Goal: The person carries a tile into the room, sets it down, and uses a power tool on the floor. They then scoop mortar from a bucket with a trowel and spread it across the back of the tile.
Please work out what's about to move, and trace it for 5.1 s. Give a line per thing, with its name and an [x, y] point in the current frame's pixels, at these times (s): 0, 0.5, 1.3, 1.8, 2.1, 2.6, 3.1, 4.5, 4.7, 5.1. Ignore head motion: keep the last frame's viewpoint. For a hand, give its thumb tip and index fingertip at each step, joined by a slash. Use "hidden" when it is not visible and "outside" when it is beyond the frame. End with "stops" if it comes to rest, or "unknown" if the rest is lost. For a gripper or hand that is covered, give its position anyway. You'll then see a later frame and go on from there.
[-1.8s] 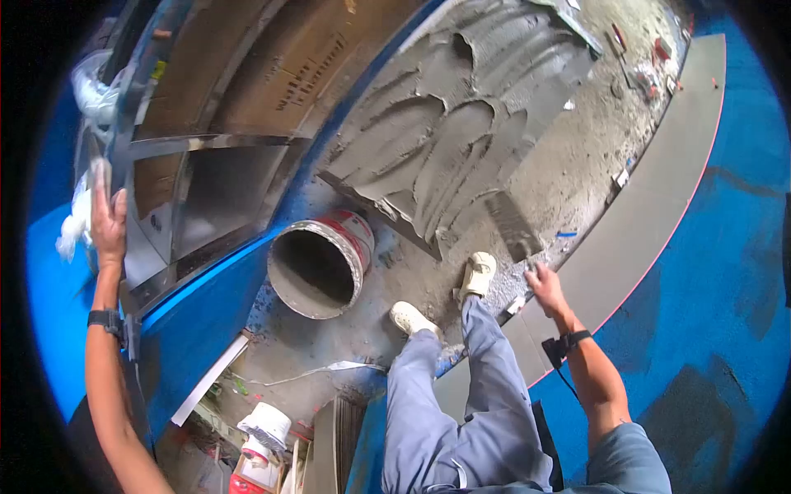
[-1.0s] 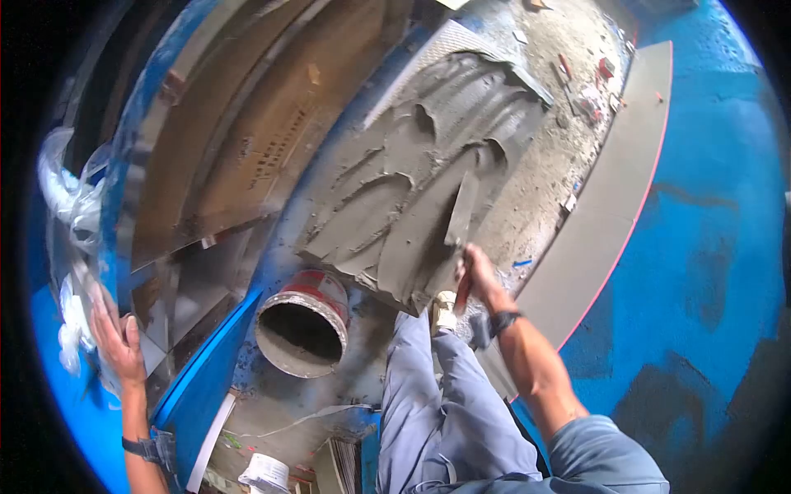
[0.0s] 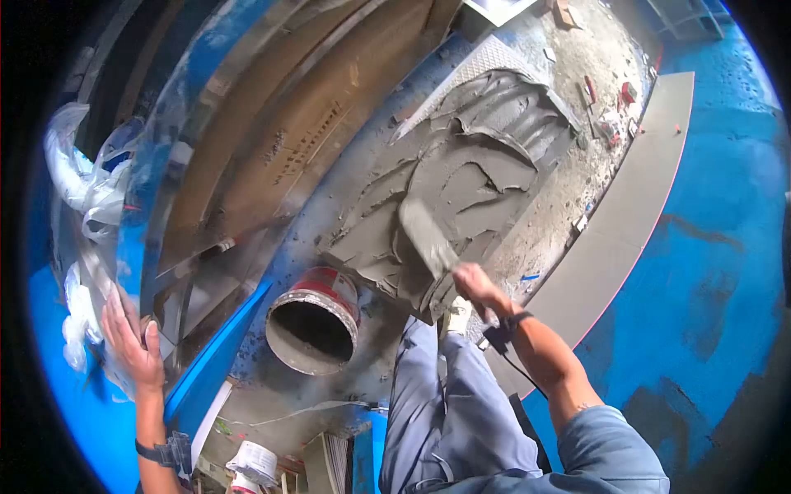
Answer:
mortar trowel with red handle: [438, 251] [485, 173] [482, 163] [525, 106] [535, 93] [536, 54] [536, 59] [508, 63] [457, 71] [481, 97]
left hand: [150, 322]/[112, 292] [140, 320]/[92, 270] [296, 0]/outside [291, 4]/outside [284, 13]/outside [224, 65]/[172, 52] [248, 39]/[188, 25] [285, 11]/outside [282, 14]/outside [292, 4]/outside
right hand: [452, 273]/[456, 281] [501, 188]/[500, 199] [508, 177]/[515, 183] [548, 110]/[554, 117] [559, 100]/[559, 108] [556, 60]/[561, 69] [556, 63]/[562, 76] [524, 70]/[532, 82] [476, 77]/[491, 87] [502, 101]/[511, 113]

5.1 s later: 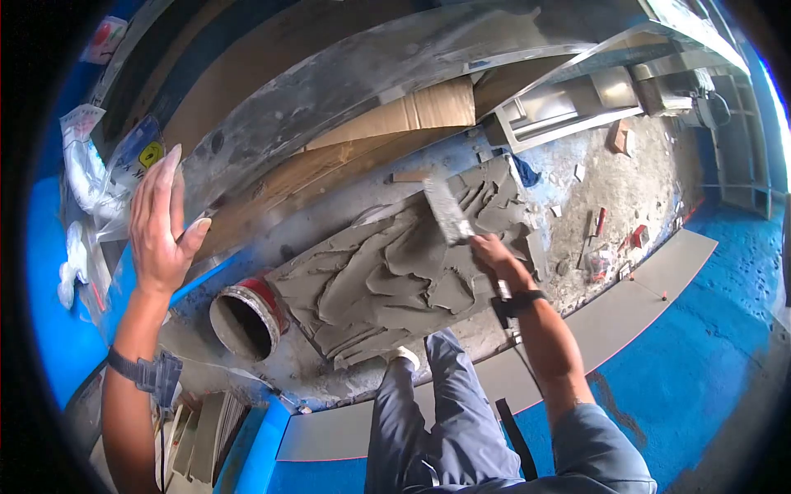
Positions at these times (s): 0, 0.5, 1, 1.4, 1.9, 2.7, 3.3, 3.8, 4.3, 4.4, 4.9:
mortar trowel with red handle: [454, 221] [425, 237] [308, 253] [430, 258] [414, 289] [545, 201] [470, 187] [526, 220] [543, 204] [535, 204] [486, 182]
right hand: [471, 235]/[472, 250] [450, 252]/[446, 264] [318, 265]/[328, 277] [437, 287]/[446, 288] [434, 303]/[442, 302] [556, 218]/[554, 230] [473, 202]/[472, 219] [525, 242]/[530, 249] [551, 221]/[546, 231] [546, 226]/[541, 236] [491, 195]/[487, 212]

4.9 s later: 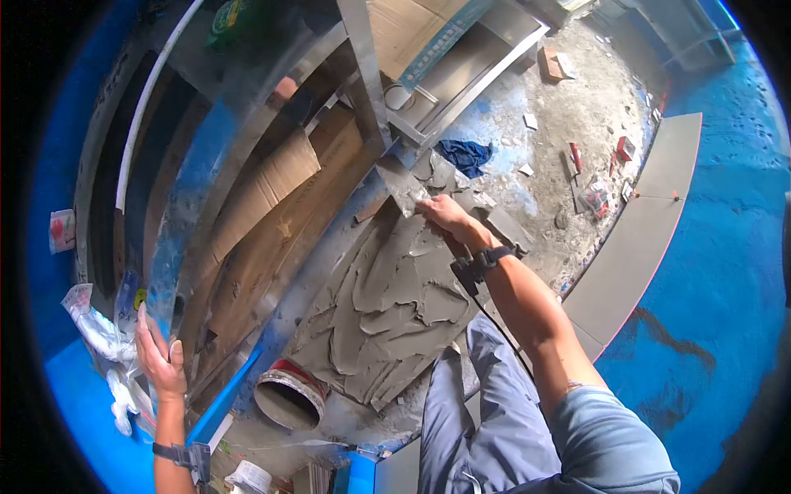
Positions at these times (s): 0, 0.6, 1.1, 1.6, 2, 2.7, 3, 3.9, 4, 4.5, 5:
mortar trowel with red handle: [407, 193] [457, 186] [430, 235] [499, 270] [447, 248] [534, 283] [544, 267] [535, 234] [546, 257] [526, 278] [506, 294]
left hand: [177, 343]/[141, 307] [177, 341]/[142, 308] [178, 341]/[142, 307] [173, 339]/[142, 306] [173, 339]/[144, 307] [168, 334]/[142, 306] [164, 331]/[139, 304] [162, 336]/[132, 316] [162, 334]/[132, 314] [154, 328]/[128, 306] [152, 321]/[127, 298]
right hand: [417, 203]/[424, 219] [467, 200]/[469, 214] [444, 248]/[446, 264] [498, 292]/[503, 298] [446, 261]/[438, 271] [532, 307]/[539, 311] [559, 284]/[564, 285] [556, 244]/[556, 256] [565, 269]/[565, 280] [536, 302]/[535, 312] [510, 318]/[506, 319]

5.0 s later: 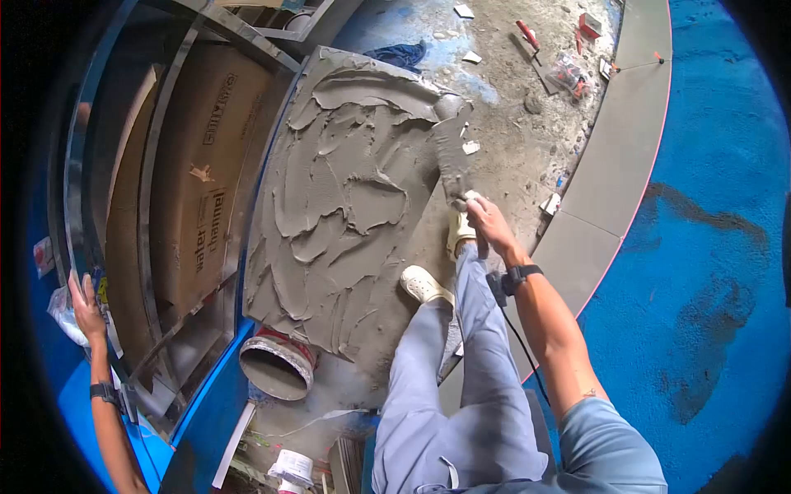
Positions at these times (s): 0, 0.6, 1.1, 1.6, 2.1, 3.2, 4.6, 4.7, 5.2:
mortar trowel with red handle: [455, 174] [457, 152] [422, 243] [380, 341] [422, 183] [325, 303] [281, 318] [277, 319] [311, 212]
left hand: [85, 280]/[72, 270] [87, 278]/[74, 267] [90, 277]/[76, 264] [83, 285]/[86, 261] [86, 273]/[71, 261] [84, 284]/[72, 280] [84, 285]/[78, 288] [83, 283]/[79, 288] [88, 278]/[72, 270]
right hand: [469, 203]/[467, 208] [483, 172]/[487, 190] [457, 259]/[464, 255] [401, 356]/[411, 358] [443, 211]/[458, 208] [354, 308]/[358, 296] [296, 332]/[307, 333] [296, 329]/[307, 321] [328, 226]/[342, 240]

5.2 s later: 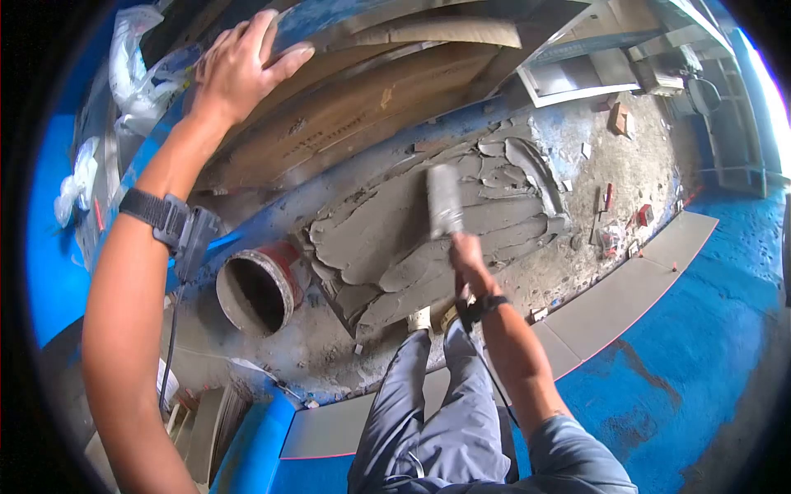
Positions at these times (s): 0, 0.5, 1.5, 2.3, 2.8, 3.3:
mortar trowel with red handle: [446, 212] [546, 159] [510, 251] [496, 285] [392, 347] [397, 327]
left hand: [302, 54]/[275, 14] [296, 51]/[275, 10] [248, 116]/[247, 51] [353, 403]/[349, 394] [340, 403]/[339, 397] [346, 409]/[346, 404]
right hand: [452, 232]/[452, 249] [554, 178]/[560, 186] [522, 274]/[528, 279] [495, 312]/[500, 315] [407, 363]/[414, 364] [412, 338]/[421, 336]

